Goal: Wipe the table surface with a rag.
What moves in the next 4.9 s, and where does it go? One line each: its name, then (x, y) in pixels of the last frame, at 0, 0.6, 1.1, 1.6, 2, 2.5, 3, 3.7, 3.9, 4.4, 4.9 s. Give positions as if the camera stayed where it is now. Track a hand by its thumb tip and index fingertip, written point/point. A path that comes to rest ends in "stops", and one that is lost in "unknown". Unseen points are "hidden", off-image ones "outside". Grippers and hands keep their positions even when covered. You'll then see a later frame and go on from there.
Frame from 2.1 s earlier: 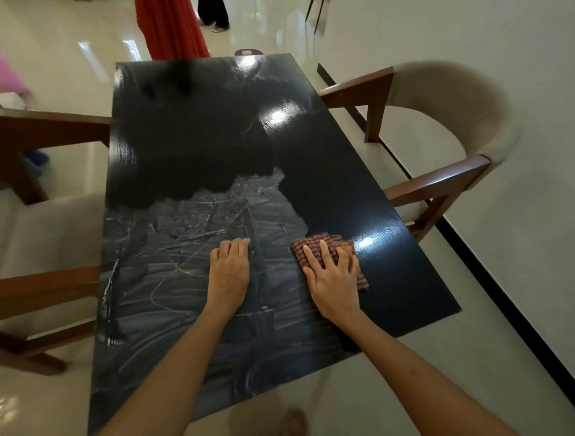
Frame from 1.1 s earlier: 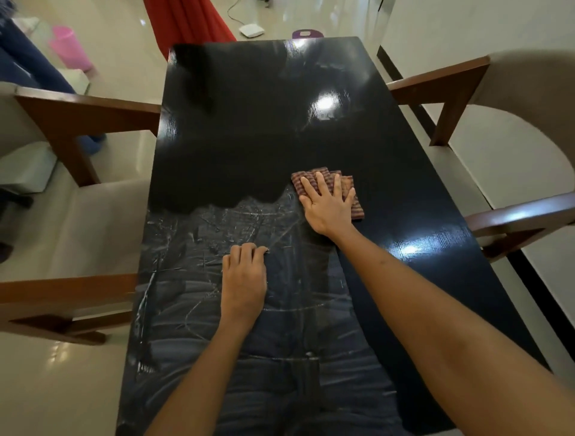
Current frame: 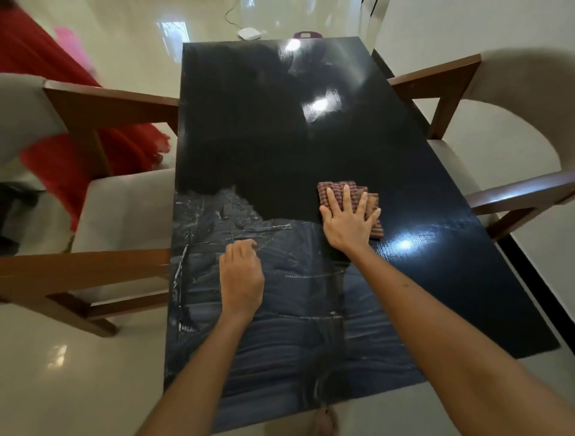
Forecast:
red checkered rag: (349, 209) (276, 239) (370, 251) (293, 281) (327, 285) (393, 303) (309, 344) (431, 354) (370, 365) (292, 350) (254, 214)
left hand: (250, 253)/(252, 248) (242, 265)/(244, 257) (239, 268)/(245, 255) (235, 260)/(241, 251) (242, 263)/(247, 254) (243, 262)/(247, 253) (247, 262)/(251, 255) (246, 262)/(249, 255) (241, 262)/(246, 258) (210, 286)/(217, 279) (210, 291)/(217, 282)
right hand: (323, 206)/(330, 188) (254, 253)/(252, 229) (344, 248)/(352, 227) (262, 302)/(262, 274) (301, 298)/(302, 270) (363, 297)/(371, 271) (281, 370)/(279, 335) (400, 356)/(409, 325) (337, 374)/(347, 339) (273, 370)/(271, 343) (234, 214)/(240, 196)

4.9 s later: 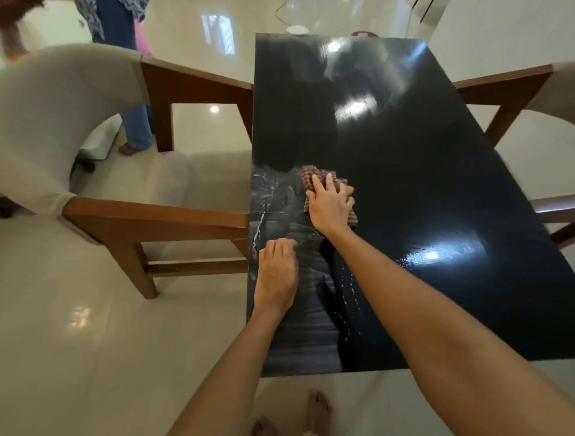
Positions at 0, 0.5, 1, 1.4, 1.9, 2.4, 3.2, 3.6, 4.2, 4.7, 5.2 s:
red checkered rag: (328, 192) (290, 172) (278, 186) (324, 225) (262, 235) (336, 266) (275, 291) (350, 312) (276, 350) (411, 363) outside
left hand: (290, 253)/(294, 248) (286, 254)/(293, 246) (283, 251)/(290, 243) (273, 254)/(278, 245) (251, 284)/(258, 279) (247, 287)/(253, 282) (222, 300)/(226, 293) (234, 293)/(239, 287) (233, 281)/(239, 276) (367, 273)/(372, 266) outside
right hand: (311, 189)/(316, 175) (270, 174)/(273, 157) (260, 195)/(261, 176) (302, 227)/(311, 206) (243, 253)/(243, 231) (311, 269)/(324, 244) (253, 310)/(255, 280) (324, 312)/(338, 286) (251, 384)/(239, 349) (423, 385)/(394, 368) outside

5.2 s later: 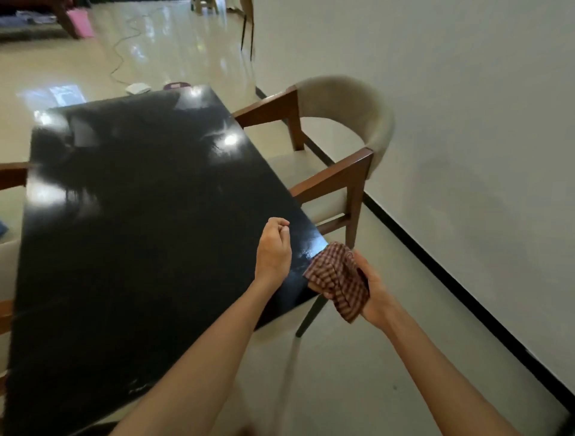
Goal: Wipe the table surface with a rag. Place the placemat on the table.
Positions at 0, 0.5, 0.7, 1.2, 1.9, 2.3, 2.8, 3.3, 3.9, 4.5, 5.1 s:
red checkered rag: (338, 279) (384, 187) (396, 154) (394, 99) (326, 75) (289, 79) (266, 70) (237, 70) (179, 77) (174, 86) (176, 91)
left hand: (283, 226)/(290, 225) (359, 144)/(360, 148) (371, 118)/(372, 123) (370, 76)/(369, 84) (309, 61)/(310, 67) (278, 74)/(274, 75) (262, 66)/(253, 72) (231, 70)/(228, 73) (180, 83)/(172, 85) (174, 89)/(170, 93) (188, 90)/(192, 95)
right hand: (352, 254)/(332, 259) (392, 171)/(382, 176) (405, 137)/(394, 142) (403, 80)/(396, 86) (328, 59)/(321, 68) (285, 64)/(281, 74) (262, 57)/(260, 66) (235, 60)/(234, 66) (177, 67)/(176, 68) (170, 80)/(171, 84) (164, 89)/(160, 93)

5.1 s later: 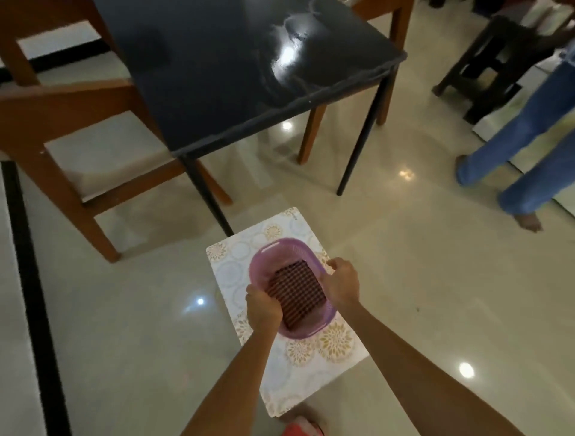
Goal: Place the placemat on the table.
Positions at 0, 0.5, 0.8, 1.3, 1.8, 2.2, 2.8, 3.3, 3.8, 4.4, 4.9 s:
red checkered rag: (296, 291) (280, 288) (283, 297) (303, 306) (314, 314) (302, 315) (297, 323) hidden hidden hidden hidden
purple plastic basket: (292, 288) (276, 286) (273, 296) (289, 310) (299, 313) (295, 308) (290, 320) hidden hidden hidden hidden
white placemat with gold floral circles: (287, 312) (287, 312) (291, 301) (295, 309) (311, 278) (309, 230) (293, 219) (285, 296) (289, 309) stops
left hand: (264, 292)/(257, 290) (240, 293)/(240, 296) (247, 314)/(241, 318) (276, 344)/(266, 346) (281, 349)/(273, 349) (272, 338)/(267, 338) (249, 329)/(246, 324) (253, 374)/(241, 372) (266, 376)/(251, 380) (261, 384)/(249, 383) (269, 365)/(245, 377)
right hand: (321, 274)/(326, 265) (322, 256)/(328, 253) (316, 273)/(330, 256) (326, 292)/(324, 283) (339, 254)/(328, 243) (334, 201)/(317, 192) (334, 159)/(314, 148) (326, 256)/(313, 243) (330, 284)/(326, 266) (338, 277)/(343, 271) (338, 283)/(344, 273)

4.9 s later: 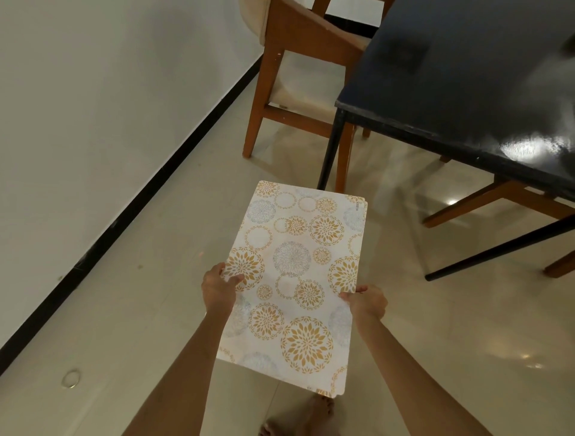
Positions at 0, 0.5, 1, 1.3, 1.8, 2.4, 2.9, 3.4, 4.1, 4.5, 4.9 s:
white placemat with gold floral circles: (290, 275) (304, 276) (327, 282) (334, 279) (374, 232) (452, 124) (472, 48) (471, 12) (453, 21) stops
white placemat with gold floral circles: hidden (237, 252) (247, 271) (248, 271) (266, 285) stops
left hand: (243, 275)/(226, 265) (245, 279)/(217, 262) (254, 277)/(230, 259) (260, 279)/(243, 262) (319, 245)/(287, 224) (401, 142)/(392, 127) (411, 59)/(399, 58) (426, 25)/(418, 29) (410, 37)/(408, 44) (406, 39)/(407, 47) (406, 41)/(403, 48)
right hand: (339, 295)/(351, 294) (369, 289)/(373, 288) (414, 292)/(406, 288) (422, 293)/(415, 292) (465, 250)/(470, 250) (544, 133)/(543, 129) (540, 66)/(542, 61) (523, 26)/(523, 24) (499, 32)/(500, 31) (503, 28)/(502, 28) (499, 33)/(499, 35)

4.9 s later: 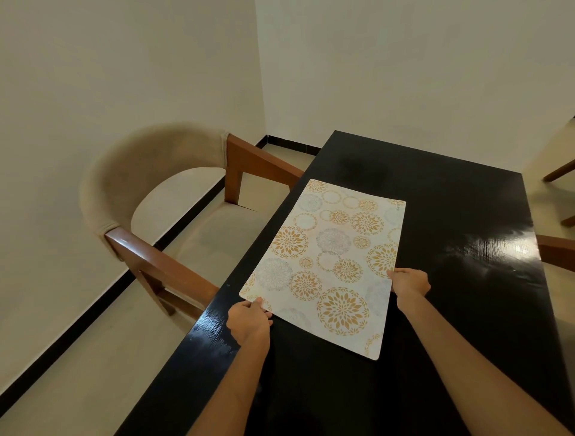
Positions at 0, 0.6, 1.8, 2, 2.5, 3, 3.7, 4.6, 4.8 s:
left hand: (257, 298)/(257, 303) (257, 297)/(253, 301) (255, 297)/(255, 301) (254, 298)/(256, 302) (255, 296)/(258, 303) (258, 294)/(249, 305) outside outside outside
right hand: (389, 273)/(393, 271) (387, 274)/(391, 274) (385, 275)/(395, 279) (384, 276)/(395, 280) (385, 275)/(396, 279) (374, 283)/(377, 289) outside outside outside

